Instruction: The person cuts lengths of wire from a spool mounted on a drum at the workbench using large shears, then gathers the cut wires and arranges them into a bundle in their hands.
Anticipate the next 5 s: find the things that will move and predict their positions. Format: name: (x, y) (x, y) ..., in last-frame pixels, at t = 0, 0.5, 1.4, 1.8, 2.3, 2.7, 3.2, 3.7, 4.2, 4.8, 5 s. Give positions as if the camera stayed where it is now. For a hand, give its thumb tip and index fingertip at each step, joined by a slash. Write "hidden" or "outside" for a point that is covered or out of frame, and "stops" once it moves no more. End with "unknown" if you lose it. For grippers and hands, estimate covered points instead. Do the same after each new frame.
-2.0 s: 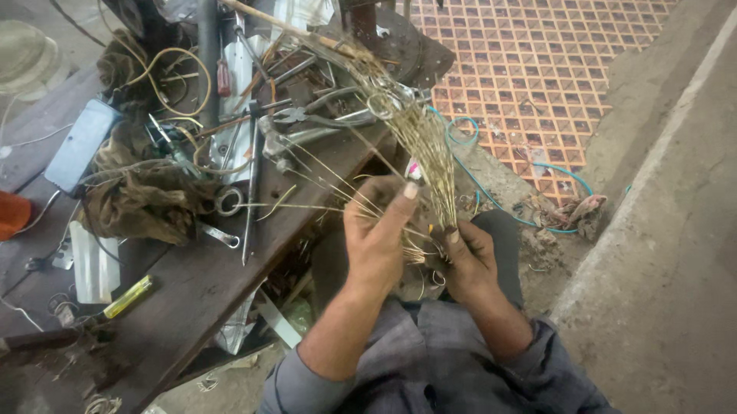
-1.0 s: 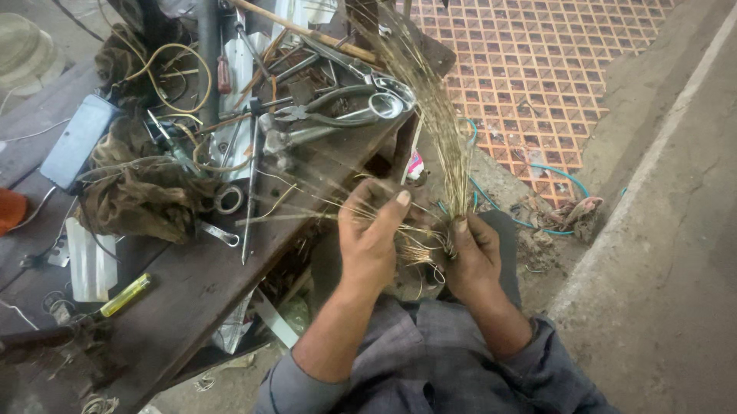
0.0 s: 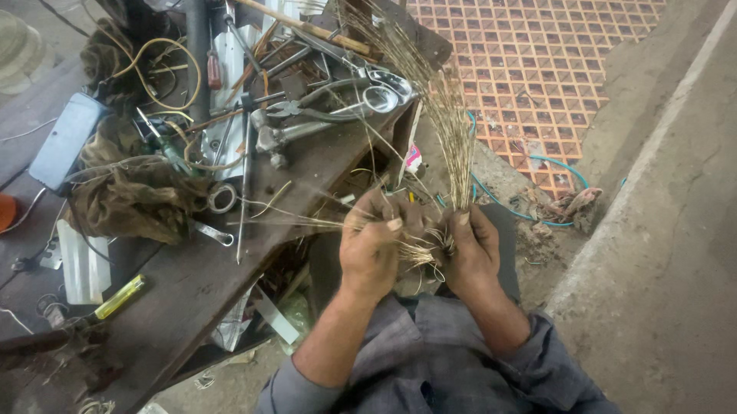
bundle of thin golden wires: (456, 182) (437, 183) (428, 181) (425, 182) (423, 182) (427, 183) (449, 180) (434, 184) (433, 186) (452, 185) (455, 185)
left hand: (394, 227)/(391, 224) (412, 210)/(412, 202) (414, 193)/(414, 187) (412, 196)/(411, 188) (407, 194)/(406, 191) (395, 194)/(396, 193) (370, 215)/(380, 211) (398, 183)/(402, 170) (378, 192)/(384, 184) (374, 199)/(380, 188) (391, 208)/(383, 194)
right hand: (461, 213)/(444, 224) (448, 225)/(433, 230) (444, 226)/(426, 224) (440, 231)/(422, 227) (439, 231)/(419, 228) (442, 227)/(424, 226) (457, 214)/(437, 219) (451, 225)/(431, 232) (448, 222)/(426, 221) (459, 214)/(445, 216) (459, 213)/(445, 219)

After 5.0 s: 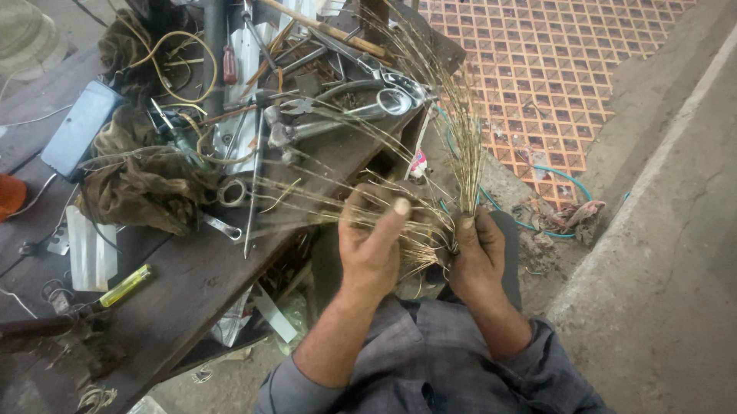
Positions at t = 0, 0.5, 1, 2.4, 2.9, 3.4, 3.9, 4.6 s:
bundle of thin golden wires: (464, 190) (463, 192) (461, 194) (462, 195) (457, 197) (450, 196) stops
left hand: (401, 209)/(393, 195) (411, 211)/(391, 212) (399, 213)/(389, 200) (407, 212)/(387, 211) (412, 212)/(389, 178) (397, 206)/(404, 186) (414, 196)/(412, 171) (417, 195)/(414, 185)
right hand: (466, 218)/(452, 223) (465, 221)/(450, 225) (464, 224)/(449, 231) (462, 226)/(449, 230) (458, 227)/(447, 233) (457, 228)/(441, 230) (458, 230)/(440, 230) (461, 225)/(436, 221)

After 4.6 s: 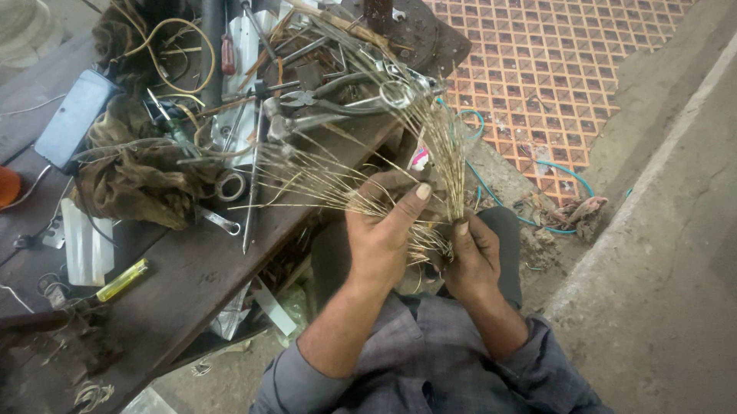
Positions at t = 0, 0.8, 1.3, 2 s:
left hand: (420, 190)/(417, 180) (416, 202)/(409, 196) (423, 196)/(417, 174) (413, 199)/(409, 190)

